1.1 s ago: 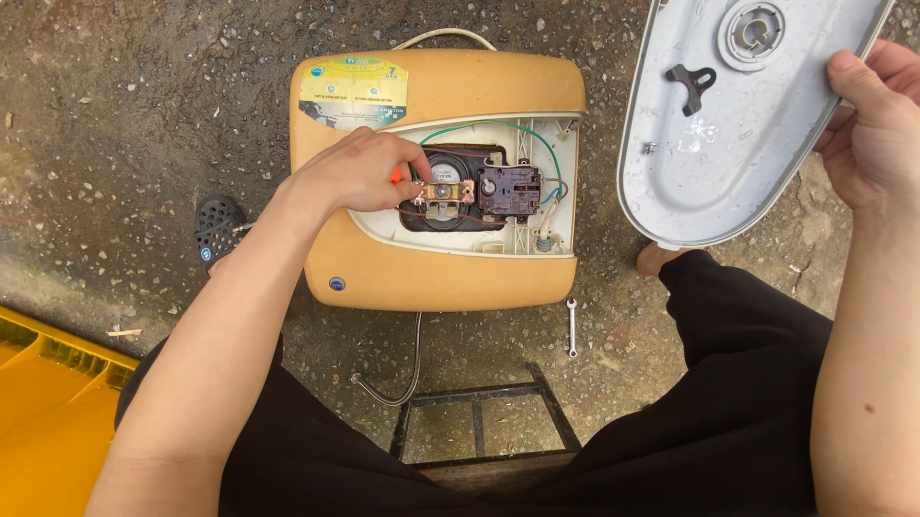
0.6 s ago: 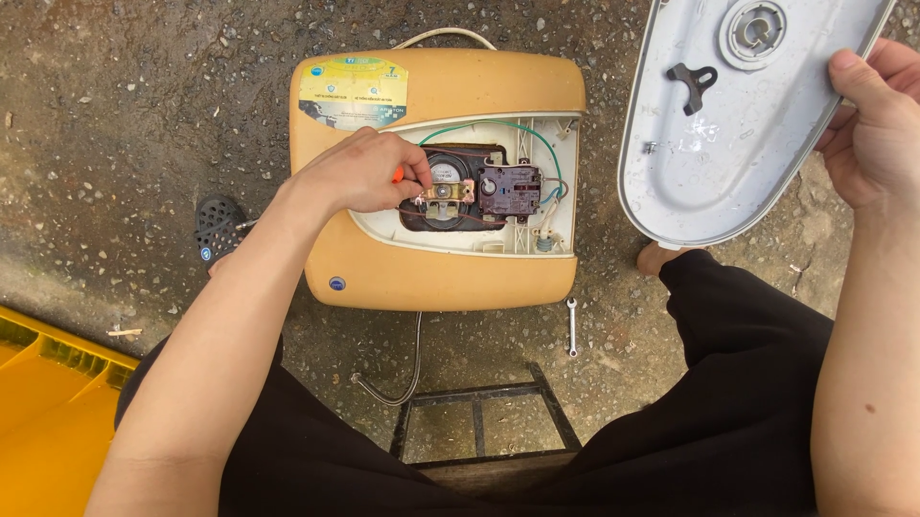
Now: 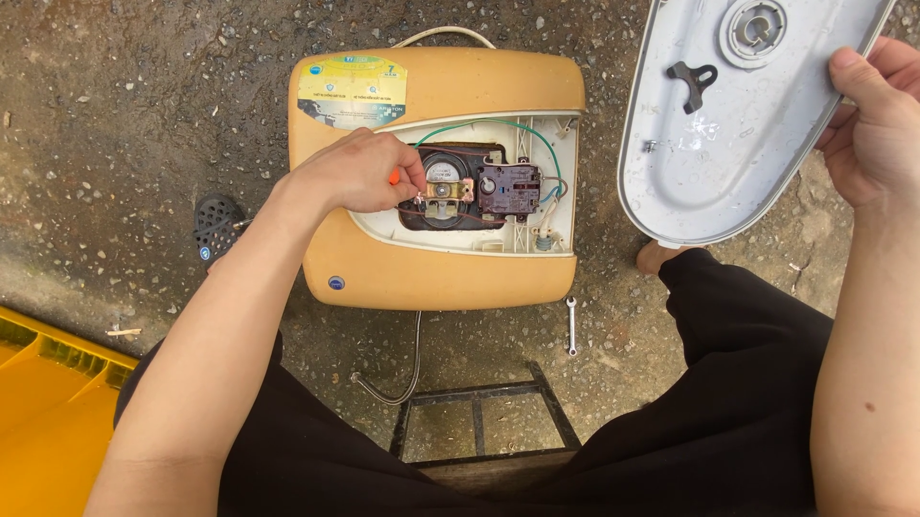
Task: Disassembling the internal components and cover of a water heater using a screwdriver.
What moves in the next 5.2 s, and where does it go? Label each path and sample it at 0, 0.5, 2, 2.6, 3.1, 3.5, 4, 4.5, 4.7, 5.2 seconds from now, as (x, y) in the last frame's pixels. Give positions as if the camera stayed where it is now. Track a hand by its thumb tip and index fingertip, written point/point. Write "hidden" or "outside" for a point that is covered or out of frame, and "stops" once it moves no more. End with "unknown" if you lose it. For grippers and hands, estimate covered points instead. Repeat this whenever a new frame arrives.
grey plastic heater cover: (745, 92) (744, 92) (741, 103) (741, 101) (740, 103) (735, 105) (736, 107) (725, 108) (722, 109) (707, 98)
orange and blue screwdriver: (394, 178) (395, 178) (398, 234) (391, 236) (435, 164) (440, 164) (436, 161) (395, 192) (375, 206) (313, 251)
small black clip: hidden hidden (474, 166) (472, 168) (469, 167) (470, 168) (466, 170) (465, 174) (471, 160) (379, 146)
left hand: (399, 188)/(411, 191) (407, 196)/(413, 193) (464, 170)/(468, 172) (459, 173)/(456, 176) (452, 171)/(461, 166) (458, 173)/(460, 174) (445, 177)/(460, 162) (455, 181)/(463, 166) (459, 166)/(463, 162) (370, 171)/(362, 156)
right hand: (850, 55)/(833, 45) (849, 56)/(831, 44) (856, 63)/(835, 51) (854, 63)/(833, 50) (851, 64)/(830, 53) (847, 66)/(829, 54) (849, 67)/(830, 52) (836, 66)/(816, 54) (831, 66)/(812, 58) (790, 81)/(777, 70)

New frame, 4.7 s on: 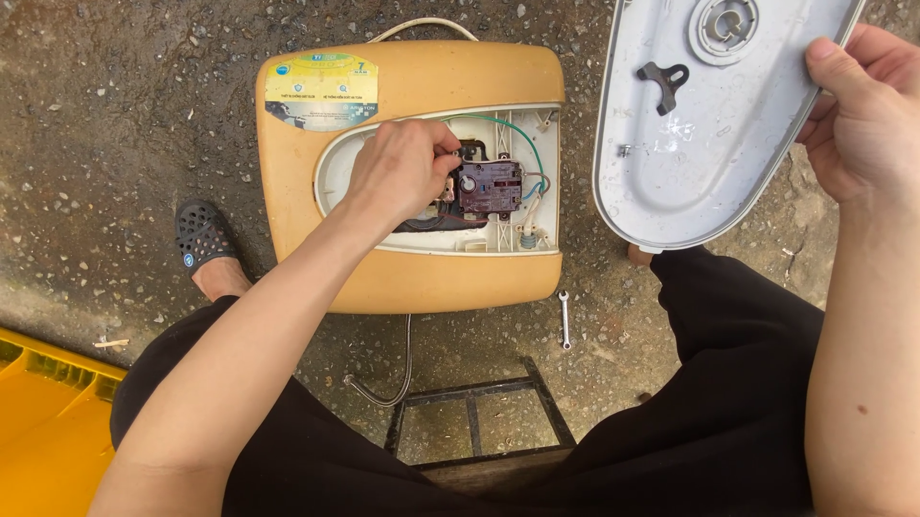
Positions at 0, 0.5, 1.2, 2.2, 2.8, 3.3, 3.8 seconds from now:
grey plastic heater cover: (713, 93) (698, 83) (513, 215) (431, 249) (595, 135) (656, 136) (598, 192)
orange and blue screwdriver: (358, 203) (293, 251) (349, 244) hidden (253, 187) (264, 275) (302, 241)
small black clip: (457, 152) (357, 141) (388, 230) (372, 241) (533, 126) (616, 115) hidden
left hand: (445, 160)/(449, 155) (349, 167)/(340, 151) (375, 242)/(384, 233) (348, 202)/(362, 192) (292, 167)/(301, 149) (398, 210)/(401, 176) (411, 210)/(414, 180)
right hand: (825, 46)/(805, 38) (784, 62)/(770, 51) (580, 195)/(575, 189) (492, 235)/(487, 224) (663, 130)/(653, 112) (703, 137)/(705, 124) (621, 182)/(625, 175)

